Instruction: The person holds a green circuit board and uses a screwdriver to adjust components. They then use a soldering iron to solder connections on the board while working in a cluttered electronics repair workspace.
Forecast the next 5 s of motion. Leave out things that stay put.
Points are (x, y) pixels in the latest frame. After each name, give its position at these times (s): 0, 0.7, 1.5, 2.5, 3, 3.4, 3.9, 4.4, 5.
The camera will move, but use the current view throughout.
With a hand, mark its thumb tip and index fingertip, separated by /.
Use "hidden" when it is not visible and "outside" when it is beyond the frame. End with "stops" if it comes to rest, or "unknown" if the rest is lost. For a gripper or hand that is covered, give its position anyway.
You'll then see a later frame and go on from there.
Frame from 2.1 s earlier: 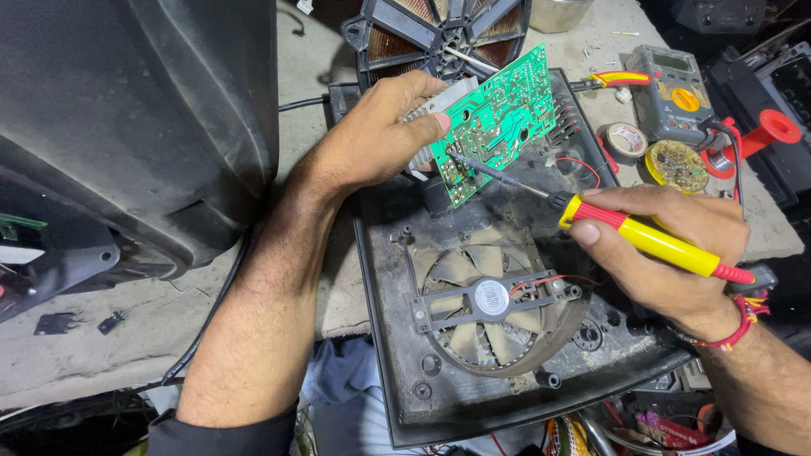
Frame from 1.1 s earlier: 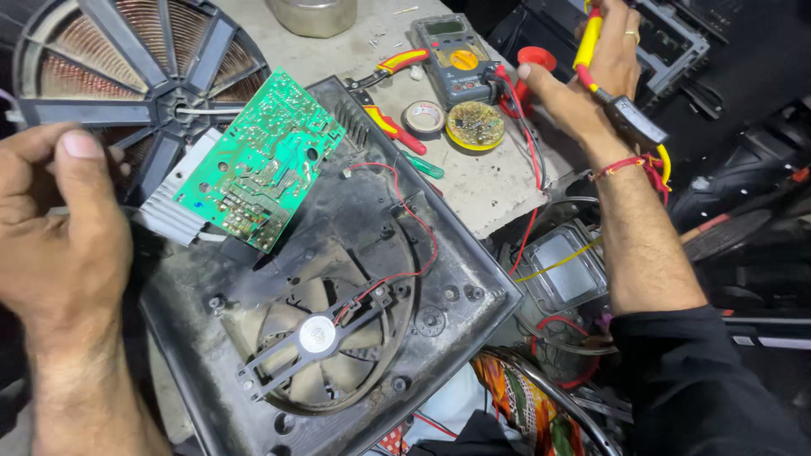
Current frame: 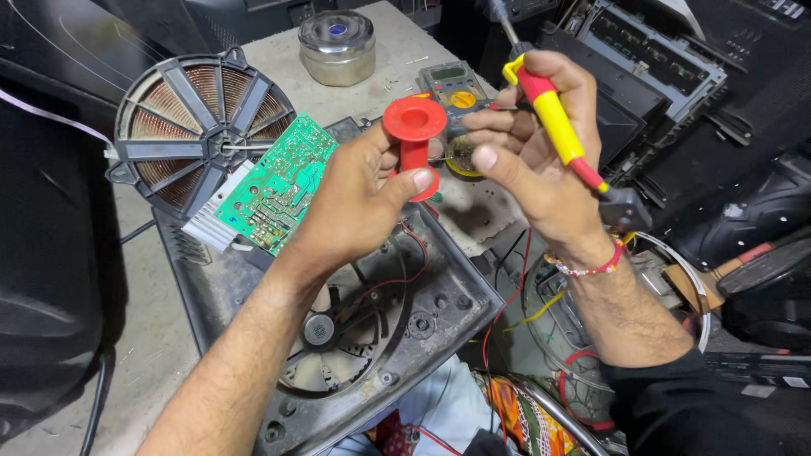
green circuit board with heatsink: (279, 184) (279, 184) (279, 184) (259, 190) (259, 185) (254, 188) (250, 189) stops
yellow and red soldering iron: (540, 96) (538, 93) (522, 115) (421, 164) (360, 179) (356, 179) (353, 181) (358, 171) (351, 161)
red solder wire spool: (414, 147) (447, 108) (486, 135) (205, 225) (222, 219) (223, 218) (228, 216) (215, 219) (224, 213)
left hand: (431, 174)/(438, 122) (461, 130)/(460, 94) (478, 158)/(469, 113) (198, 238)/(164, 216) (208, 233)/(173, 208) (212, 230)/(172, 206) (214, 231)/(176, 205) (206, 224)/(163, 203) (211, 226)/(170, 199)
right hand: (476, 153)/(533, 63) (486, 131)/(534, 75) (492, 152)/(522, 100) (422, 176)/(423, 157) (351, 184)/(359, 173) (346, 187)/(354, 174) (344, 190)/(349, 179) (349, 172)/(355, 162) (348, 161)/(350, 158)

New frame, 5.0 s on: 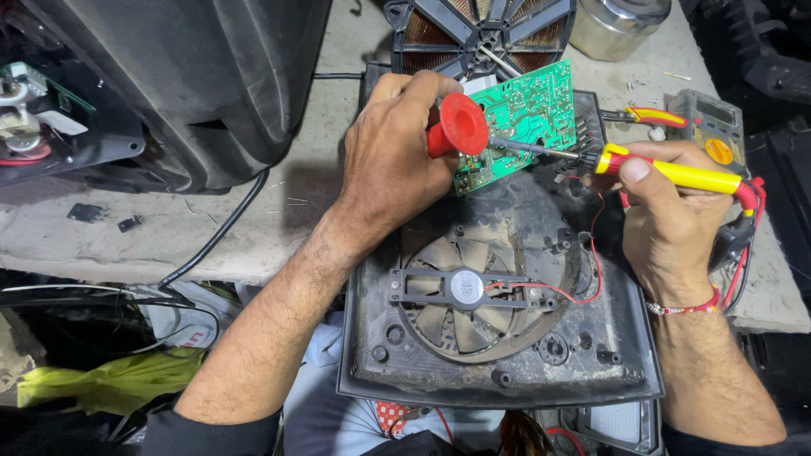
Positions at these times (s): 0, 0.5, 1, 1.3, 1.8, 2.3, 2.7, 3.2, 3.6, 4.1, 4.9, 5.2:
yellow and red soldering iron: (634, 166) (635, 153) (632, 147) (633, 142) (634, 145) (632, 146) (633, 146) (653, 143) (641, 147) (634, 146) stops
red solder wire spool: (454, 130) (460, 131) (460, 131) (460, 131) (465, 129) (462, 126) (445, 115) (409, 93) (431, 102) (461, 111) (464, 114) (469, 115)
left hand: (456, 140)/(452, 93) (457, 140)/(457, 98) (447, 134)/(456, 96) (450, 136)/(460, 98) (449, 133)/(460, 97) (449, 132)/(456, 93) (443, 128)/(438, 81) (433, 92)/(415, 48) (436, 120)/(425, 79) (444, 133)/(450, 77) (444, 136)/(447, 87) (445, 136)/(449, 90)
right hand: (636, 165)/(630, 161) (630, 156)/(626, 148) (629, 157)/(620, 142) (630, 146)/(623, 141) (627, 153)/(620, 142) (624, 163)/(616, 142) (626, 164)/(618, 144) (652, 152)/(643, 139) (640, 158)/(629, 141) (631, 151)/(621, 145) (630, 146)/(619, 145) (629, 144)/(618, 146)

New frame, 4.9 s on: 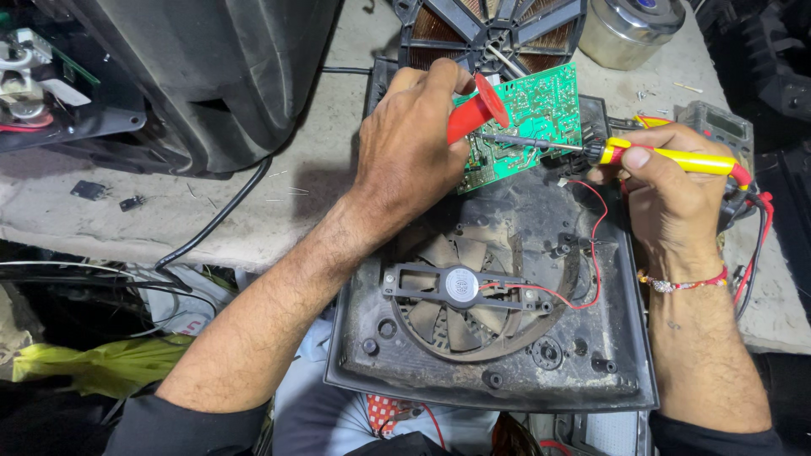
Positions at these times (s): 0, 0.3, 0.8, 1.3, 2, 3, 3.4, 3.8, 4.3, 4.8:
yellow and red soldering iron: (640, 155) (640, 155) (642, 157) (644, 154) (637, 169) (640, 153) (657, 153) (640, 153) (634, 154) (632, 154)
red solder wire spool: (473, 113) (477, 114) (461, 95) (408, 66) (468, 106) (465, 95) (417, 76) (450, 95) (469, 107) (471, 111)
left hand: (452, 133)/(457, 85) (452, 134)/(459, 88) (453, 119)/(452, 67) (425, 82)/(406, 37) (449, 123)/(457, 69) (451, 115)/(457, 62) (438, 85)/(421, 48) (450, 109)/(439, 58) (446, 123)/(453, 68) (444, 124)/(453, 73)
right hand: (637, 154)/(626, 153) (636, 151)/(625, 154) (633, 156)/(623, 154) (640, 154)/(628, 151) (620, 178)/(627, 152) (642, 148)/(629, 148) (665, 151)/(647, 150) (646, 149)/(630, 147) (638, 151)/(623, 148) (636, 152)/(620, 151)

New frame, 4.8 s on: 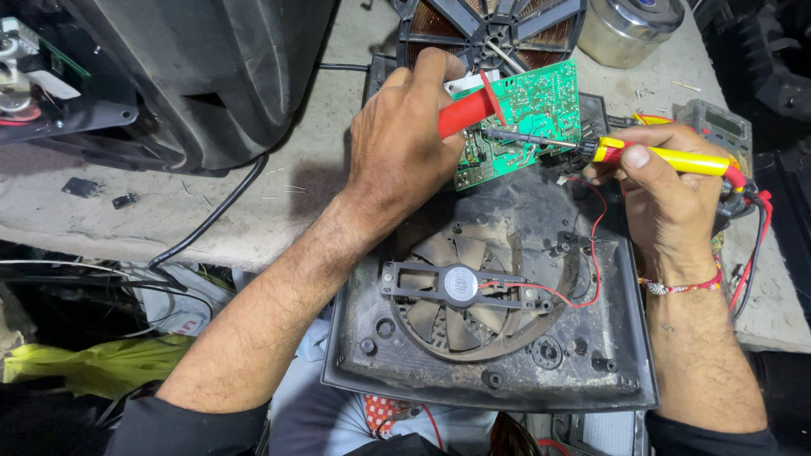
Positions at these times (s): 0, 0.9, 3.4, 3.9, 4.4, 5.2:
green circuit board with heatsink: (517, 123) (517, 123) (517, 123) (517, 123) (506, 127) (505, 136)
yellow and red soldering iron: (632, 153) (645, 155) outside (705, 377) stops
red solder wire spool: (469, 110) (428, 72) (295, 185) stops
left hand: (442, 123)/(451, 71) (443, 87)/(425, 42) (392, 250)/(365, 222) (454, 188)/(397, 79) (436, 150)/(444, 78) (445, 149)/(450, 79)
right hand: (636, 151)/(619, 150) (638, 159)/(625, 147) (798, 447)/(786, 441) (673, 397)/(651, 388) (624, 225)/(681, 199) (497, 157)/(570, 37)

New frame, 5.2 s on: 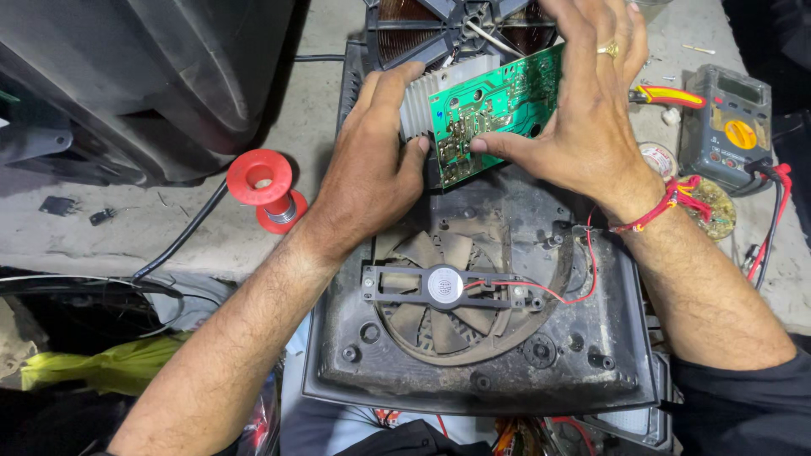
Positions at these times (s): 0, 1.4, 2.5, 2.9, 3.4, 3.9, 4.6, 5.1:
green circuit board with heatsink: (497, 117) (499, 107) (491, 106) (500, 109) (507, 105) (509, 96) stops
red and yellow wire cutters: (653, 95) (653, 95) (653, 95) (619, 112) (678, 85) (505, 209) (500, 195) (505, 191)
left hand: (420, 141)/(418, 63) (443, 167)/(417, 63) (462, 166)/(443, 64) (452, 134)/(464, 107) (463, 134)/(468, 120) (453, 137)/(466, 130) (456, 134)/(466, 127) (457, 132)/(469, 122)
right hand: (482, 145)/(551, 5) (475, 140)/(565, 4) (607, 161)/(630, 66) (605, 148)/(621, 67) (663, 82)/outside (533, 214)/(519, 134) stops

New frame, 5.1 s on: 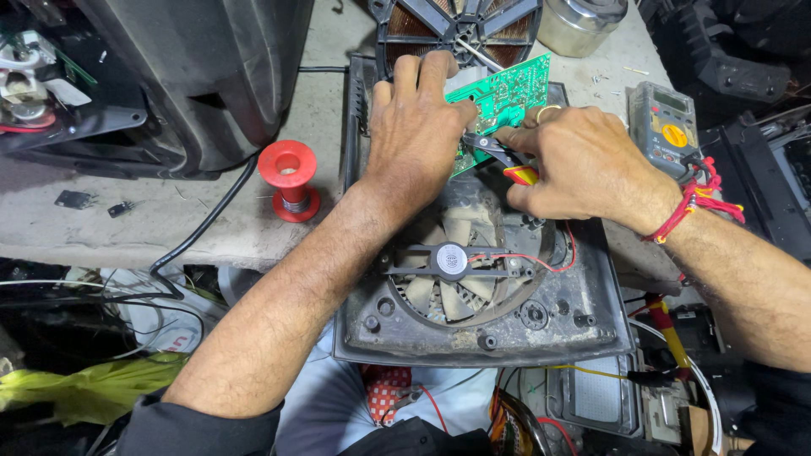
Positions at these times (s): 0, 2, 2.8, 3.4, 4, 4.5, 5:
green circuit board with heatsink: (494, 109) (479, 124) (488, 124) (478, 116) stops
red and yellow wire cutters: (511, 162) (613, 92) stops
right hand: (520, 195)/(505, 137) (597, 180)/(608, 173) (505, 99)/(528, 79) (491, 91)/(516, 76) (470, 112)/(500, 63) (460, 135)/(490, 56) (459, 133)/(494, 54)

